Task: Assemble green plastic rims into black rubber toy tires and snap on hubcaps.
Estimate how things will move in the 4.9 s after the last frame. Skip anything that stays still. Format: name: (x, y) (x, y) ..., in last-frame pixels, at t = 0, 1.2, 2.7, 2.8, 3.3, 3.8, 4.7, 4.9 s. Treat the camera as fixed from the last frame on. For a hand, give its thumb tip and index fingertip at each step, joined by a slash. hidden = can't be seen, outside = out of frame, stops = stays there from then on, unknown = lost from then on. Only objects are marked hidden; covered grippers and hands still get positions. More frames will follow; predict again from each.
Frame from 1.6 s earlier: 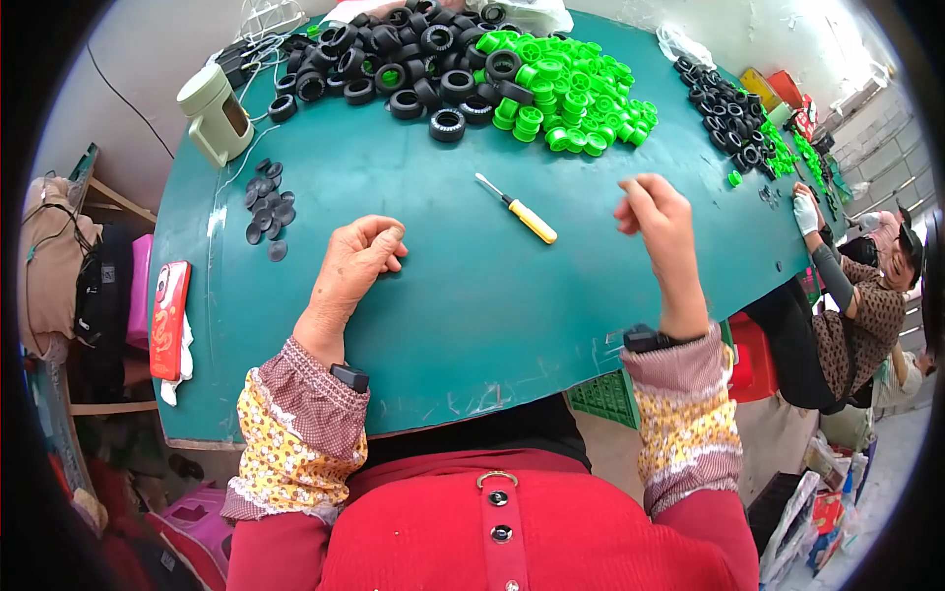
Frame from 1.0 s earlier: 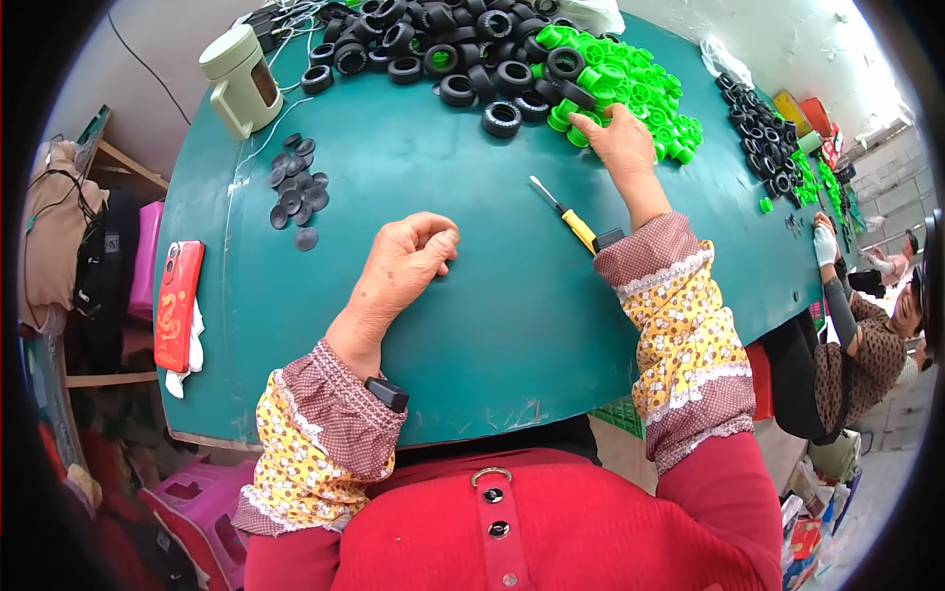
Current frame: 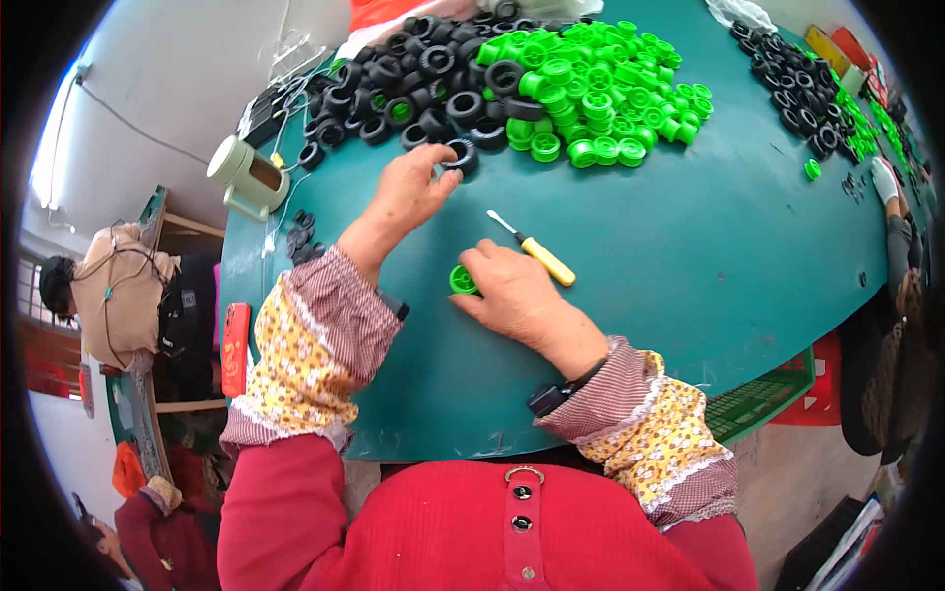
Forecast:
green plastic rim: (464, 279) (468, 273) (406, 253) (405, 256) (399, 257) (409, 256) (392, 246) (400, 254)
black rubber toy tire: (459, 157) (397, 267) (382, 245) (380, 252) (380, 252) (392, 251) (379, 243) (385, 247)
left hand: (455, 177)/(451, 155) (413, 298)/(416, 267) (380, 241)/(409, 234) (394, 248)/(410, 233) (389, 256)/(406, 232) (399, 253)/(407, 236) (385, 244)/(395, 229) (387, 247)/(397, 231)
right hand: (463, 297)/(475, 272) (470, 286)/(470, 256) (410, 267)/(404, 234) (411, 272)/(406, 236) (395, 251)/(406, 219) (403, 256)/(406, 234) (401, 252)/(406, 237) (405, 248)/(409, 238)

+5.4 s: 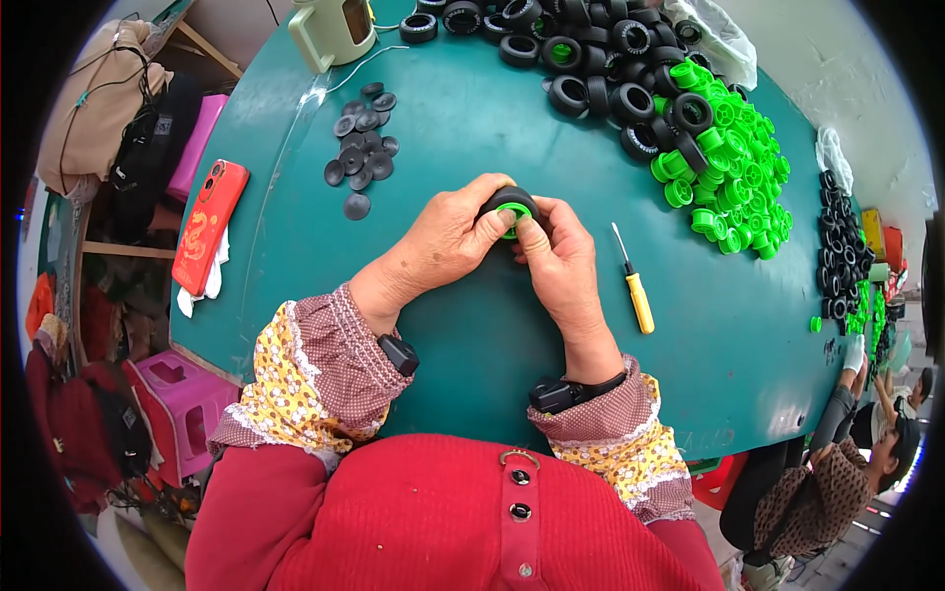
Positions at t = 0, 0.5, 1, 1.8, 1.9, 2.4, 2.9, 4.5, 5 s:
green plastic rim: (512, 219) (511, 221) (520, 193) (516, 216) (520, 219) (511, 223) (521, 235) (531, 244) (522, 235)
black rubber toy tire: (509, 208) (508, 211) (521, 200) (515, 207) (518, 209) (507, 213) (517, 225) (527, 236) (521, 229)
left hand: (517, 213)/(515, 188) (513, 216)/(512, 189) (523, 218)/(512, 165) (519, 229)/(518, 189) (519, 233)/(523, 200) (524, 240)/(535, 229) (538, 254)/(543, 248) (544, 271)/(554, 257) (545, 241)/(547, 234)
right hand: (519, 216)/(519, 200) (515, 219)/(520, 212) (538, 208)/(537, 180) (534, 209)/(523, 193) (536, 211)/(525, 194) (544, 200)/(510, 197) (555, 208)/(524, 209) (558, 217)/(531, 233) (570, 220)/(540, 220)

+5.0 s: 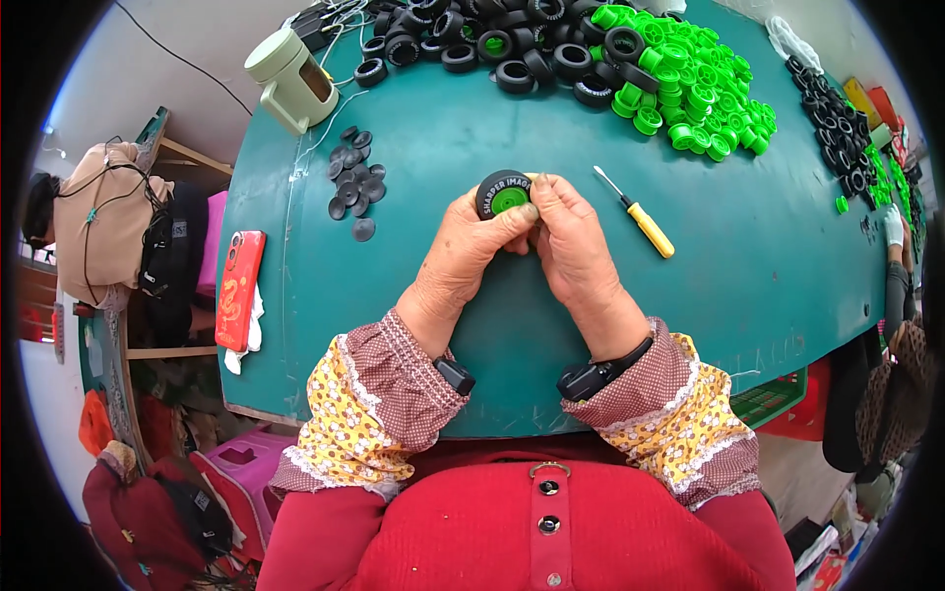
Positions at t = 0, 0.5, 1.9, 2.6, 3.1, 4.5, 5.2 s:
green plastic rim: (508, 201) (509, 217) (518, 207) (508, 193) (518, 203) (522, 208) (525, 216)
left hand: (527, 196)/(531, 194) (531, 230)/(537, 225) (526, 219)/(533, 218) (513, 190)/(520, 194) (536, 210)/(540, 221) (543, 214)/(540, 229) (546, 228)/(540, 236)
right hand: (545, 171)/(521, 184) (521, 184)/(499, 204) (535, 173)/(511, 192) (539, 171)/(515, 182) (539, 172)/(512, 191) (538, 174)/(514, 193) (526, 180)/(512, 199)

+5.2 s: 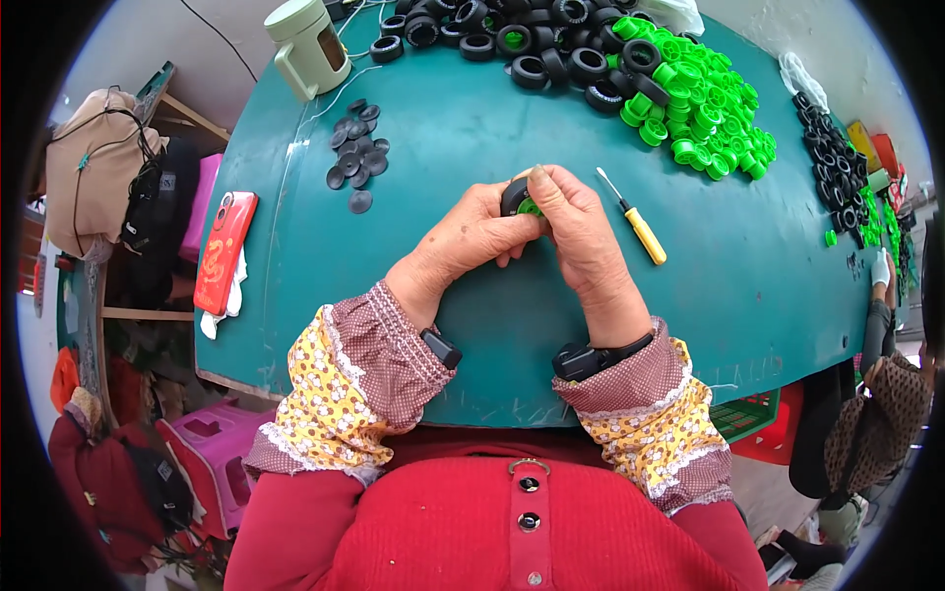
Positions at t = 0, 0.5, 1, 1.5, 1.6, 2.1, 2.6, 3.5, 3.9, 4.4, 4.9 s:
green plastic rim: (529, 207) (510, 182) (512, 176) (437, 160) (435, 155) (457, 172) (469, 175) (474, 197) (473, 197) (482, 196) (490, 189)
black rubber toy tire: (521, 199) (507, 179) (518, 171) (437, 160) (435, 155) (453, 169) (466, 168) (471, 189) (471, 189) (481, 188) (486, 181)
yellow-handled screwdriver: (633, 217) (633, 217) (633, 217) (630, 212) (632, 208) (530, 216) (512, 198) (507, 214) (505, 215) (505, 209) (516, 200)
left hand: (548, 221)/(540, 229) (521, 186)/(532, 195) (483, 168)/(493, 165) (398, 140)/(464, 142) (407, 135)/(460, 140) (478, 173)/(481, 156) (490, 184)/(488, 150) (482, 198)/(486, 167) (483, 196)/(485, 161) (492, 193)/(490, 171) (507, 202)/(504, 171)
right hand: (535, 171)/(517, 189) (546, 166)/(511, 167) (526, 175)/(535, 164) (629, 197)/(640, 184) (629, 214)/(640, 203) (513, 188)/(496, 168) (510, 190)/(502, 171) (509, 217)/(505, 210) (497, 209)/(495, 189) (506, 202)/(501, 177) (516, 193)/(508, 177)

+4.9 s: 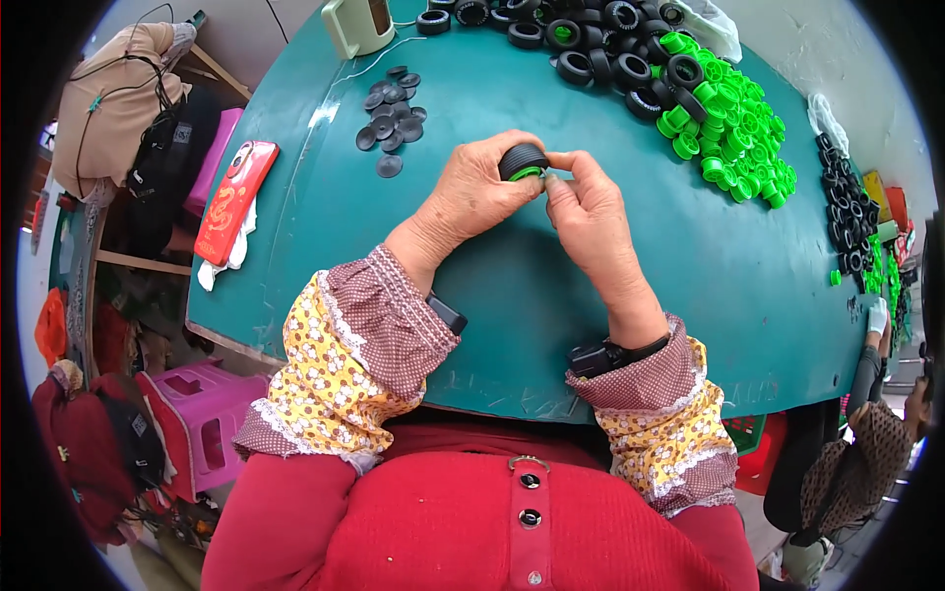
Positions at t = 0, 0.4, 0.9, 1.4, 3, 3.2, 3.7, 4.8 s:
green plastic rim: (526, 173) (523, 183) (523, 182) (520, 183) (522, 173) (524, 177) (527, 172) (510, 146)
black rubber toy tire: (523, 164) (524, 173) (523, 172) (519, 173) (520, 164) (520, 168) (522, 163) (510, 147)
yellow-handled screwdriver: (552, 186) (546, 195) (547, 193) (540, 195) (550, 188) (542, 191) (552, 189) (712, 242)
left hand: (542, 188)/(542, 157) (540, 188)/(536, 163) (536, 191)/(542, 164) (534, 187)/(537, 162) (540, 178)/(540, 147) (536, 181)/(538, 153) (537, 178)/(536, 145) (530, 151)/(530, 146)
right hand: (551, 180)/(545, 164) (541, 189)/(546, 172) (542, 192)/(545, 164) (537, 193)/(538, 172) (546, 182)/(548, 151) (536, 191)/(542, 157) (549, 176)/(548, 151) (685, 185)/(693, 169)

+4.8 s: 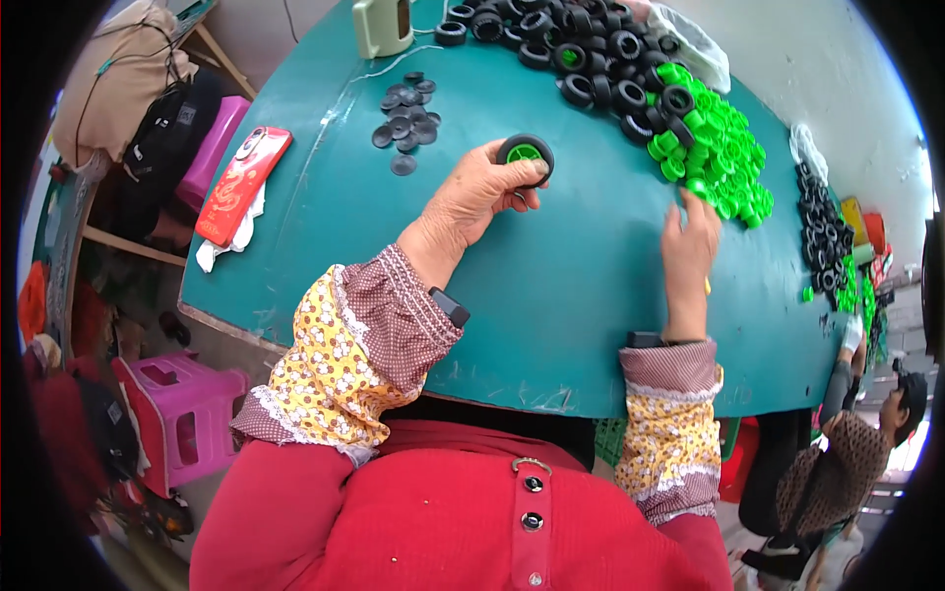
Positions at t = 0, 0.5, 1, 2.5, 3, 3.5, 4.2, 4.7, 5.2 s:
green plastic rim: (524, 158) (525, 174) (545, 183) (544, 213) (546, 204) (569, 184) (553, 168) (551, 178) (559, 187)
black rubber toy tire: (524, 160) (529, 174) (544, 185) (543, 208) (547, 198) (567, 181) (551, 169) (550, 176) (556, 181)
left hand: (543, 164)/(541, 160) (525, 134)/(537, 158) (560, 193)/(564, 184) (549, 163)/(536, 176) (558, 161)/(543, 175) (568, 186)/(560, 186) (553, 166)/(554, 161) (551, 191)/(554, 161) (561, 188)/(560, 170)
right hand: (672, 205)/(680, 192) (504, 195)/(529, 157) (520, 209)/(559, 167) (560, 174)/(534, 199) (562, 178)/(543, 201) (600, 169)/(567, 186) (589, 163)/(560, 174) (576, 165)/(551, 167) (582, 161)/(559, 165)

